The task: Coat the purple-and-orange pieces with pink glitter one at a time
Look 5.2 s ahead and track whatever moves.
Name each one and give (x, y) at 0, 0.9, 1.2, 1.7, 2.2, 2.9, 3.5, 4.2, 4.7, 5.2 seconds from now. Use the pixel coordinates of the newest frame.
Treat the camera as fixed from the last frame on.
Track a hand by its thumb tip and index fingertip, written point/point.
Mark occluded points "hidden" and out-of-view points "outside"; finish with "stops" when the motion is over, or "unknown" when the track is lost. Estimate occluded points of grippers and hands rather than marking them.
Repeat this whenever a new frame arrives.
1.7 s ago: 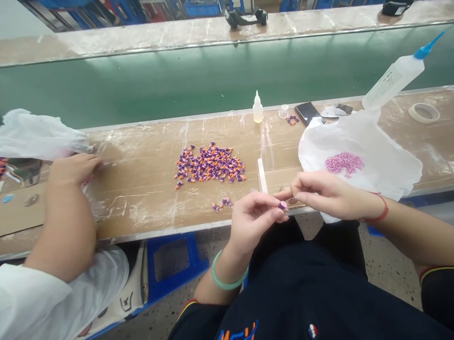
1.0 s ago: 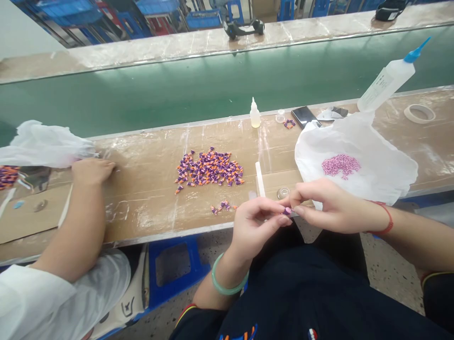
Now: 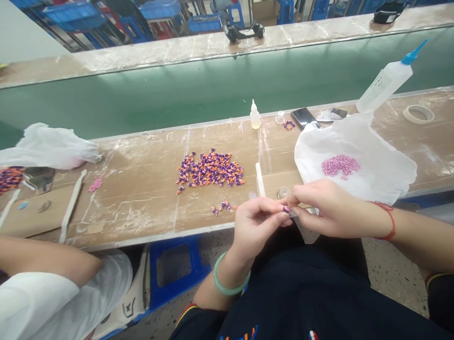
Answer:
purple-and-orange piece: (287, 209) (285, 205) (287, 204) (287, 200) (283, 199) (214, 209) hidden hidden hidden hidden
purple-and-orange piece: hidden hidden hidden hidden hidden hidden hidden (223, 189) (238, 199) (243, 199)
left hand: (290, 216)/(284, 214) (289, 210)/(283, 208) (292, 209)/(286, 209) (291, 205)/(285, 203) (288, 203)/(280, 204) (212, 205)/(213, 203) (223, 183)/(226, 182) (227, 192)/(220, 189) (239, 200)/(232, 202) (245, 201)/(237, 202)
right hand: (295, 210)/(299, 219) (294, 207)/(290, 213) (294, 207)/(291, 213) (292, 202)/(292, 208) (290, 201)/(297, 209) (305, 190)/(300, 191) (342, 170)/(336, 170) (346, 178)/(348, 179) (348, 174)/(347, 176) (354, 167)/(353, 168)

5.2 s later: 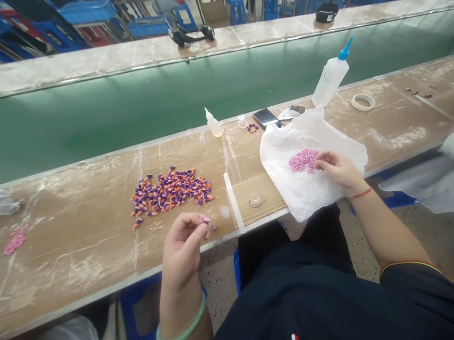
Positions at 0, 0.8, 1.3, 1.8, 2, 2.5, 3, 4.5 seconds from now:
purple-and-orange piece: (206, 222) (230, 219) (279, 205) (276, 209) (277, 210) (273, 210) (238, 216) (241, 226)
left hand: (207, 223)/(199, 227) (232, 220)/(228, 225) (282, 204)/(282, 208) (277, 205)/(277, 212) (275, 210)/(277, 216) (269, 210)/(270, 218) (243, 215)/(242, 219) (242, 235)/(237, 230)
right hand: (316, 161)/(316, 161) (310, 177)/(311, 176) (286, 204)/(289, 204) (279, 208)/(273, 207) (284, 206)/(280, 211) (277, 209)/(280, 218) (265, 199)/(270, 205) (255, 219)/(253, 231)

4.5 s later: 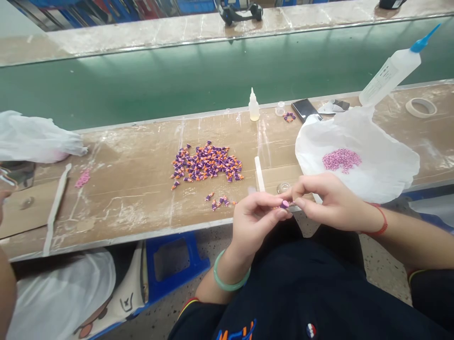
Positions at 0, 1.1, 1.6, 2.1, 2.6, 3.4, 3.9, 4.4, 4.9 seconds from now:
purple-and-orange piece: hidden hidden hidden hidden hidden hidden (234, 179) (256, 200) (261, 201)
left hand: (287, 212)/(282, 206) (293, 211)/(286, 208) (290, 212)/(286, 209) (288, 207)/(284, 206) (275, 201)/(279, 205) (229, 181)/(231, 182) (239, 182)/(231, 179) (261, 201)/(255, 200) (265, 202)/(259, 200)
right hand: (298, 202)/(296, 211) (296, 205)/(297, 214) (295, 205)/(298, 216) (290, 203)/(293, 212) (320, 193)/(310, 200) (346, 171)/(338, 172) (348, 165)/(342, 166) (335, 169)/(337, 174) (342, 160)/(340, 159)

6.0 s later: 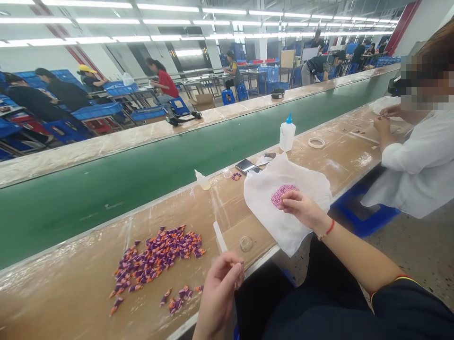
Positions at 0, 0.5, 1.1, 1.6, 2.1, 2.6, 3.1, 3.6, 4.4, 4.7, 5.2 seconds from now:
purple-and-orange piece: (239, 264) (284, 228) (282, 232) (281, 237) (280, 234) (278, 239) (263, 236) (225, 288) (221, 272) (236, 270) (241, 269)
left hand: (240, 260)/(240, 263) (286, 232)/(285, 234) (278, 233)/(280, 244) (277, 239)/(281, 248) (287, 236)/(279, 246) (274, 240)/(275, 253) (263, 238)/(265, 242) (230, 283)/(227, 282) (225, 278)/(219, 275) (241, 277)/(233, 274) (245, 278)/(238, 272)
right hand: (283, 200)/(283, 200) (288, 228)/(290, 226) (285, 232)/(284, 235) (290, 236)/(290, 246) (288, 242)/(286, 251) (284, 235)/(284, 245) (277, 234)/(280, 244) (249, 238)/(253, 240) (233, 255)/(247, 256) (244, 259)/(256, 264) (248, 262)/(253, 272)

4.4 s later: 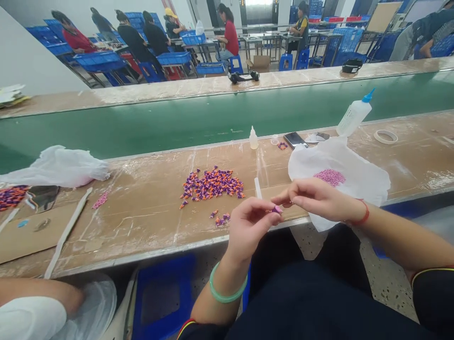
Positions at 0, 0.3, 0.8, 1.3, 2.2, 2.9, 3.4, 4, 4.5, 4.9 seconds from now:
purple-and-orange piece: (276, 209) (295, 210) (300, 211) (300, 210) (297, 207) (294, 205) (295, 198) (292, 200) (287, 197) (235, 204)
left hand: (279, 214)/(274, 210) (299, 217)/(292, 212) (306, 219)/(296, 213) (304, 217)/(297, 211) (302, 214)/(292, 209) (301, 212)/(291, 208) (301, 206)/(293, 200) (298, 204)/(291, 199) (291, 200)/(283, 196) (237, 208)/(230, 205)
right hand: (289, 200)/(299, 207) (304, 205)/(313, 214) (306, 210)/(310, 218) (307, 210)/(306, 219) (303, 209)/(309, 219) (301, 208)/(303, 217) (301, 201)/(304, 208) (300, 201)/(301, 208) (290, 199)/(290, 203) (321, 188)/(315, 185)

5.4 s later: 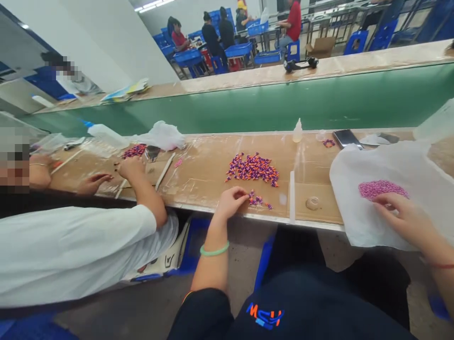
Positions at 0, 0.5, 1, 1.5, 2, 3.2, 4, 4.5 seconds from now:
purple-and-orange piece: hidden hidden (250, 171) (263, 171) (278, 182) (292, 195) (369, 205) (362, 196)
left hand: (249, 195)/(246, 197) (255, 178)/(256, 178) (250, 173)/(252, 172) (265, 174)/(263, 173) (278, 187)/(277, 183) (294, 195)/(289, 194) (377, 208)/(363, 212) (362, 201)/(365, 202)
right hand: (375, 204)/(374, 203) (381, 202)/(379, 201) (389, 197)/(384, 199) (382, 198)/(377, 195) (375, 196)/(375, 193) (412, 186)/(411, 189) (385, 203)/(381, 206) (364, 196)/(364, 198)

